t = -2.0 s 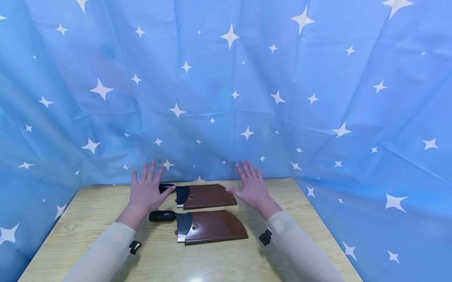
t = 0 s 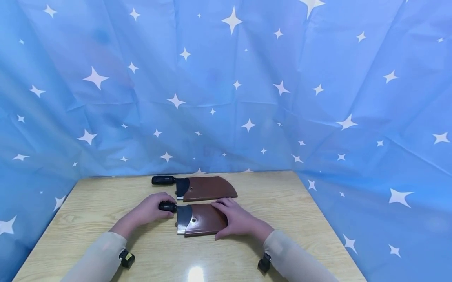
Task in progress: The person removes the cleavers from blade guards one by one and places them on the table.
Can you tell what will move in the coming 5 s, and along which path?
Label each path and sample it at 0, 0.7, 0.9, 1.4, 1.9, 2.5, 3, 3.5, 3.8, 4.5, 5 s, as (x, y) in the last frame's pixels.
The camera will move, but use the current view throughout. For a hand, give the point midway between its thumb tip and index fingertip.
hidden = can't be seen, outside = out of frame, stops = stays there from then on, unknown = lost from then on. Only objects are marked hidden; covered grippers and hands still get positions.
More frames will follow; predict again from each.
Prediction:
black-handled cleaver: (183, 215) (184, 208) (184, 208) (184, 206) (184, 206) (185, 206) (186, 206) (184, 205) (185, 204) (183, 204) (181, 205)
brown leather blade guard: (211, 219) (213, 211) (213, 210) (213, 209) (214, 209) (215, 208) (215, 208) (215, 208) (215, 207) (223, 205) (221, 206)
left hand: (181, 210) (179, 203) (179, 202) (181, 200) (181, 200) (182, 199) (182, 199) (181, 198) (181, 197) (176, 196) (175, 197)
right hand: (218, 219) (220, 211) stops

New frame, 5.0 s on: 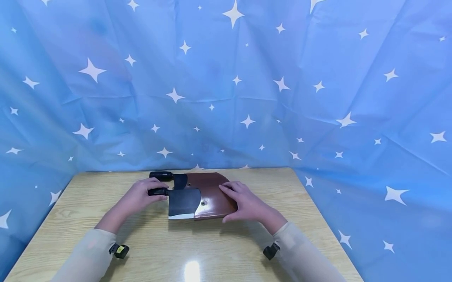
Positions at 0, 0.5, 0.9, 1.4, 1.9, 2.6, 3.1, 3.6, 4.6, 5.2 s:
black-handled cleaver: (179, 201) (175, 202) (174, 202) (172, 202) (169, 203) (163, 203) (158, 205) (157, 209) (157, 214) (157, 215)
brown leather blade guard: (220, 202) (222, 202) (223, 203) (226, 204) (228, 204) (231, 205) (236, 205) (238, 210) (232, 214) (232, 214)
left hand: (173, 193) (167, 193) (166, 193) (163, 193) (160, 193) (153, 194) (148, 195) (146, 200) (147, 206) (147, 207)
right hand: (226, 203) (229, 203) (229, 203) (232, 202) (233, 202) (238, 203) (243, 204) (244, 208) (239, 214) (239, 215)

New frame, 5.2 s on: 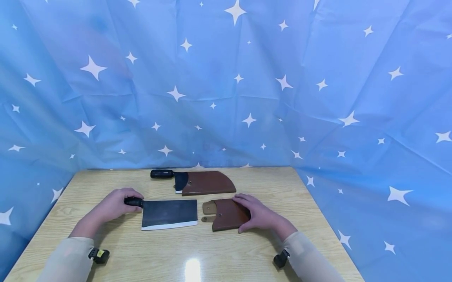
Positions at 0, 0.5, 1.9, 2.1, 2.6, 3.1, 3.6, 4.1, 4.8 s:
brown leather blade guard: (208, 183) (208, 183) (208, 183) (208, 183) (198, 184) (197, 184) (197, 183) (198, 183) (202, 178)
left hand: (148, 205) (149, 202) (175, 175) (176, 174) (178, 174) (180, 174) (179, 174) (180, 173) (180, 168)
right hand: (240, 214) (241, 210) (210, 181) (208, 180) (200, 183) (199, 184) (198, 183) (199, 182) (201, 176)

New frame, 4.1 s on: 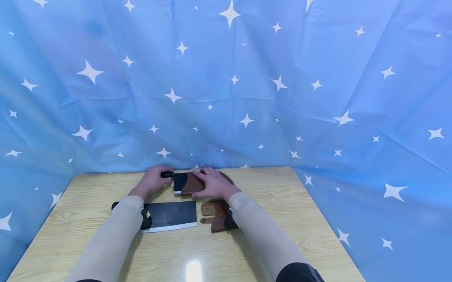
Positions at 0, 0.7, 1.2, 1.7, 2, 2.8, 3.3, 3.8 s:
brown leather blade guard: (195, 183) (198, 178) (199, 179) (200, 179) (199, 179) (202, 176) stops
right hand: (197, 183) (199, 177) (200, 179) stops

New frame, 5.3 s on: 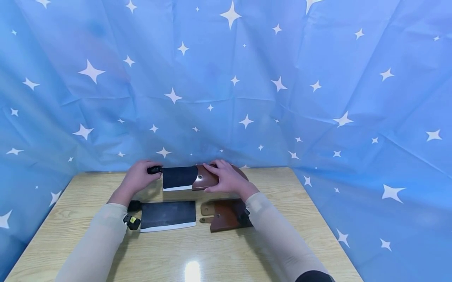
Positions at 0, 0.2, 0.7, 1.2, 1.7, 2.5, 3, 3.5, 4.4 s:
black-handled cleaver: (175, 177) (175, 176) (174, 177) (173, 177) (170, 178) (165, 178) (162, 180) (161, 185) (161, 187)
brown leather blade guard: (209, 178) (210, 177) (211, 178) (213, 177) (216, 178) (221, 178) (224, 180) (223, 184) (220, 186)
left hand: (166, 170) (166, 170) (165, 170) (163, 169) (159, 171) (154, 171) (151, 173) (151, 177) (152, 179)

